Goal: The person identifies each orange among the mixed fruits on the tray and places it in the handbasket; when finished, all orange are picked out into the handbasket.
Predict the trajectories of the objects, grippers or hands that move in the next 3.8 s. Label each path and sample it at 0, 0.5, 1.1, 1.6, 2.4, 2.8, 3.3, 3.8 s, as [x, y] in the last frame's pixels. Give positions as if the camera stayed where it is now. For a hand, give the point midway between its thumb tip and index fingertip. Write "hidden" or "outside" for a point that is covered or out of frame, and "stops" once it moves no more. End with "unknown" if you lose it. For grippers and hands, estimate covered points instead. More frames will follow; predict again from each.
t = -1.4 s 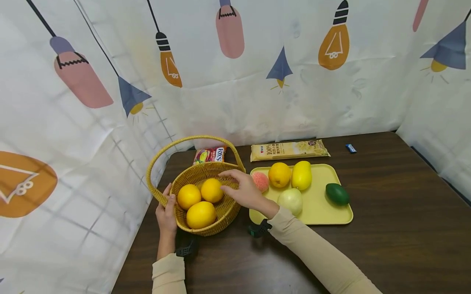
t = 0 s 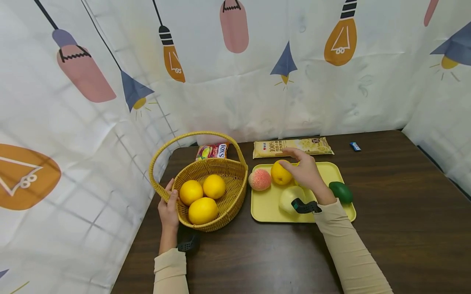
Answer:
orange: [282, 172] [282, 172] [282, 172] [282, 173] [282, 174] [283, 172] [286, 164] [278, 162]
right hand: [274, 156] [282, 159] [276, 167] [274, 168] [275, 170] [276, 170] [279, 160] [269, 158]

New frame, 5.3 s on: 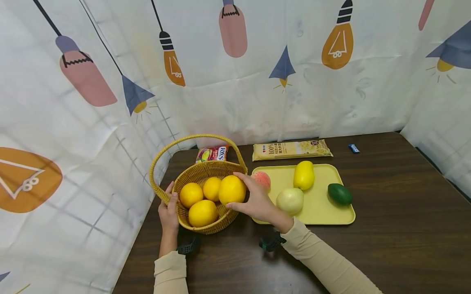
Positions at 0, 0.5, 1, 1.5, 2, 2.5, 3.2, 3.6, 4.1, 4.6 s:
orange: [232, 191] [227, 193] [222, 196] [222, 196] [222, 196] [223, 196] [225, 199] stops
right hand: [221, 190] [216, 192] [211, 195] [211, 196] [212, 196] [212, 197] [213, 195] [215, 196] [223, 192] [244, 176]

